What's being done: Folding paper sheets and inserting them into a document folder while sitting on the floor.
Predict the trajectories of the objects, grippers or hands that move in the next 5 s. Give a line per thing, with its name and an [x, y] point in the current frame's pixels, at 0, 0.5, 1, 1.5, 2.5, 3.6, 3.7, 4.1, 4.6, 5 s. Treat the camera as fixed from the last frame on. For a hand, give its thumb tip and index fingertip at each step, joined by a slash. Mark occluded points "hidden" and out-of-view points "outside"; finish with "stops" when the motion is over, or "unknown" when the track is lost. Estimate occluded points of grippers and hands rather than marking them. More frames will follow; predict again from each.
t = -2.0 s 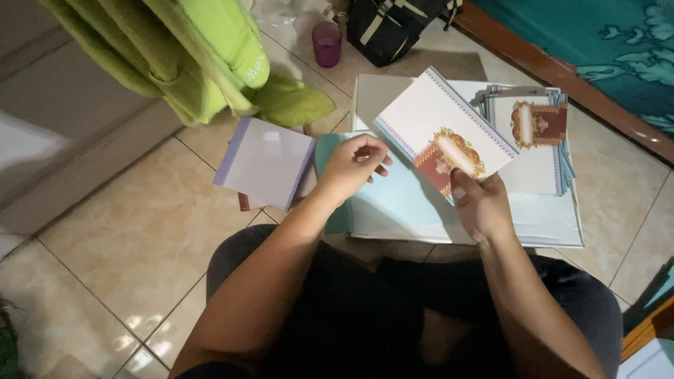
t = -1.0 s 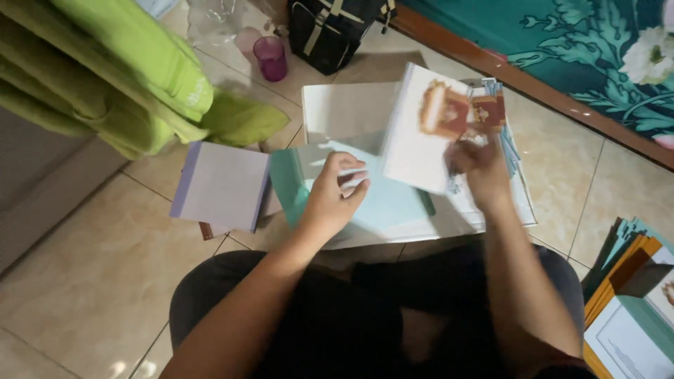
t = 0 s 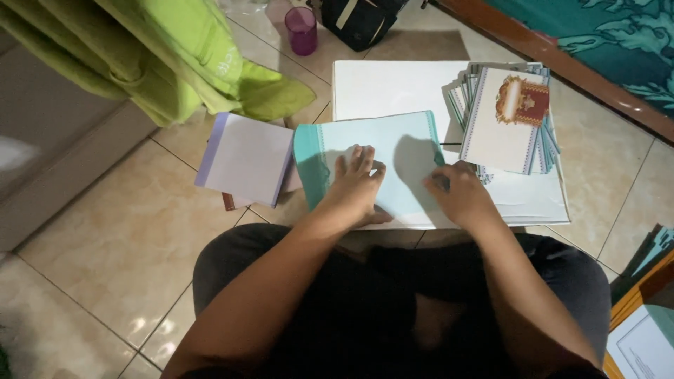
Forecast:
teal and cream invitation card: [377, 172] [380, 165] [351, 173] [353, 173] [369, 166] [390, 142] [406, 159] [499, 111] [504, 123] [504, 123]
teal and cream invitation card: hidden hidden [389, 159] [389, 159] [389, 159] [389, 159] [389, 159] [389, 159] [389, 159] [374, 171]
left hand: [392, 217]/[382, 168] [393, 211]/[382, 185] [359, 154]/[350, 122] [363, 169]/[355, 137] [353, 159]/[339, 133] [378, 185]/[392, 170] [373, 174]/[389, 169] [357, 154]/[359, 127] [360, 177]/[370, 162] [364, 187]/[377, 165]
right hand: [429, 181]/[442, 171] [466, 137]/[443, 151] [368, 208]/[373, 178] [383, 219]/[387, 192] [415, 176]/[416, 161] [423, 169]/[420, 146] [438, 164]/[447, 127] [515, 131]/[535, 108] [417, 174]/[441, 163] [433, 174]/[442, 152]

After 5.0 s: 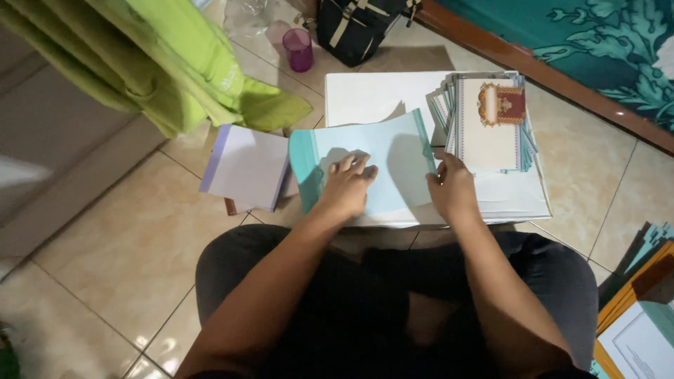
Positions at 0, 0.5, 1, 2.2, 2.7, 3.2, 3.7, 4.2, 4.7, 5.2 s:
teal and cream invitation card: [371, 168] [377, 223] [411, 259] [433, 115] [414, 160] [379, 186] [404, 184] [409, 199] [328, 139] [376, 200]
left hand: [363, 193]/[376, 172] [369, 182]/[372, 175] [372, 192]/[380, 181] [373, 207]/[380, 186] [342, 192]/[326, 167] [378, 197]/[371, 171] [378, 196]/[371, 166] [389, 234]/[392, 194] [398, 220]/[401, 182] [402, 216]/[403, 184]
right hand: [429, 179]/[438, 157] [427, 180]/[428, 171] [426, 183]/[433, 168] [420, 206]/[416, 193] [388, 218]/[386, 209] [378, 186]/[371, 164] [406, 213]/[397, 190] [398, 207]/[403, 175] [401, 190]/[416, 158] [405, 187]/[417, 158]

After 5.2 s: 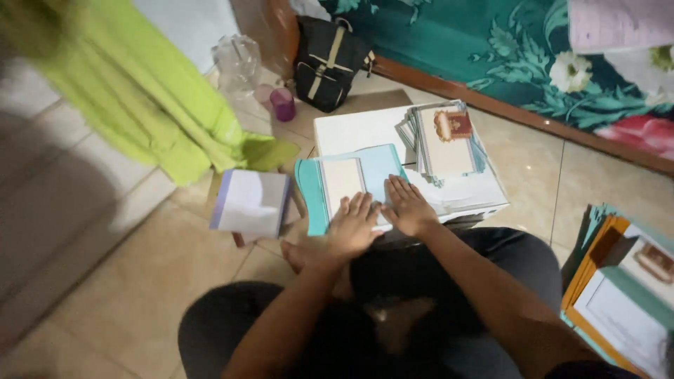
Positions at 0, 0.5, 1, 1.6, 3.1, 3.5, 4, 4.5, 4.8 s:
teal and cream invitation card: [345, 192] [342, 194] [328, 188] [331, 191] [453, 159] [447, 159] [439, 156] stops
teal and cream invitation card: [380, 167] [380, 167] [380, 167] [380, 167] [380, 167] [380, 167] [347, 190] [342, 187] [327, 188]
left hand: [382, 232]/[379, 203] [373, 224]/[375, 211] [367, 227]/[373, 203] [350, 222]/[359, 219] [326, 198]/[326, 187] [328, 202]/[317, 181] [315, 199]/[289, 177] [330, 213]/[345, 194] [332, 190]/[331, 173]
right hand: [381, 205]/[389, 180] [382, 207]/[388, 186] [380, 214]/[387, 186] [371, 214]/[385, 191] [472, 178]/[485, 161] [436, 168]/[463, 168] [393, 212]/[415, 204] [398, 191]/[401, 192] [346, 205]/[344, 204]

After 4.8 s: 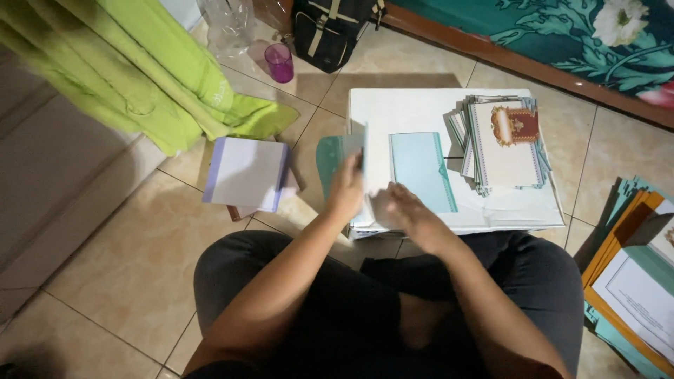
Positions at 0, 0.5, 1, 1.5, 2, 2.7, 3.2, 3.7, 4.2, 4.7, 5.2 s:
teal and cream invitation card: [373, 177] [365, 178] [363, 180] [381, 174] [361, 188] [363, 195] [454, 150] [504, 137] stops
teal and cream invitation card: [421, 171] [421, 171] [421, 171] [421, 171] [421, 171] [421, 171] [421, 171] [421, 171] [379, 168] [355, 176] [362, 170]
left hand: [372, 174]/[369, 154] [375, 184]/[371, 159] [365, 184]/[372, 151] [371, 181]/[372, 154] [349, 175]/[346, 153] [371, 181]/[363, 156] [379, 184]/[383, 152] [404, 216]/[397, 176] [399, 198]/[391, 180] [368, 187]/[378, 162] [369, 182]/[370, 152]
right hand: [396, 197]/[385, 191] [378, 165]/[386, 138] [396, 198]/[405, 185] [412, 189]/[411, 189] [376, 212]/[380, 202] [398, 218]/[400, 194] [493, 164]/[492, 157] [434, 197]/[460, 189] [416, 191]/[428, 175] [384, 190]/[386, 174] [396, 214]/[400, 192]

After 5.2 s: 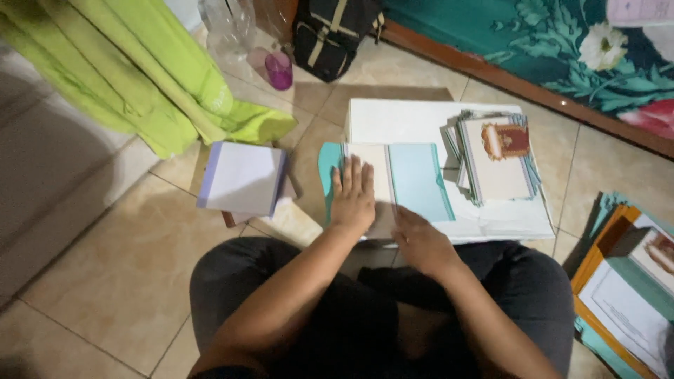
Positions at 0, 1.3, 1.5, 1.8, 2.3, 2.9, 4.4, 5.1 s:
teal and cream invitation card: [371, 189] [354, 209] [361, 214] [359, 207] [429, 171] [502, 156] stops
teal and cream invitation card: [419, 181] [419, 181] [419, 181] [419, 181] [419, 181] [419, 181] [361, 189] [397, 179]
left hand: [368, 199]/[370, 169] [367, 193]/[365, 171] [369, 197]/[363, 173] [369, 194]/[363, 168] [376, 202]/[375, 175] [394, 222]/[396, 198] [372, 194]/[374, 170] [378, 219]/[372, 189]
right hand: [395, 231]/[398, 210] [376, 231]/[377, 206] [369, 193]/[367, 163] [398, 235]/[399, 212] [438, 203]/[454, 192] [427, 209]/[451, 201] [397, 237]/[398, 211] [426, 195]/[423, 194]

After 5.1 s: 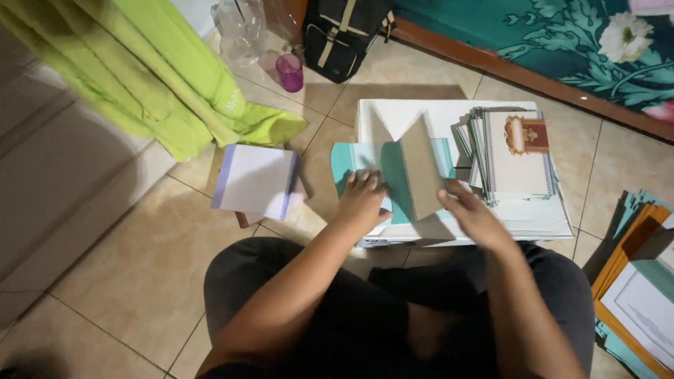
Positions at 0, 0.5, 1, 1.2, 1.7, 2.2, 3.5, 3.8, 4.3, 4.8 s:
teal and cream invitation card: [409, 177] [375, 191] [372, 191] [377, 195] [496, 150] [513, 160] stops
teal and cream invitation card: [356, 160] [356, 160] [356, 160] [356, 160] [356, 160] [356, 160] [378, 191] [379, 188] [376, 187] [419, 176]
left hand: [391, 218]/[385, 188] [377, 191]/[377, 169] [379, 190]/[377, 168] [377, 190]/[373, 165] [394, 207]/[391, 174] [415, 229]/[411, 199] [385, 207]/[385, 183] [383, 212]/[381, 193] [377, 207]/[384, 171] [390, 205]/[390, 197]
right hand: [439, 193]/[436, 193] [388, 220]/[392, 195] [394, 226]/[402, 199] [401, 214]/[415, 202] [516, 177]/[525, 164] [446, 212]/[467, 207] [407, 217]/[398, 203] [391, 179]/[393, 157] [413, 214]/[419, 201] [442, 190]/[446, 199]

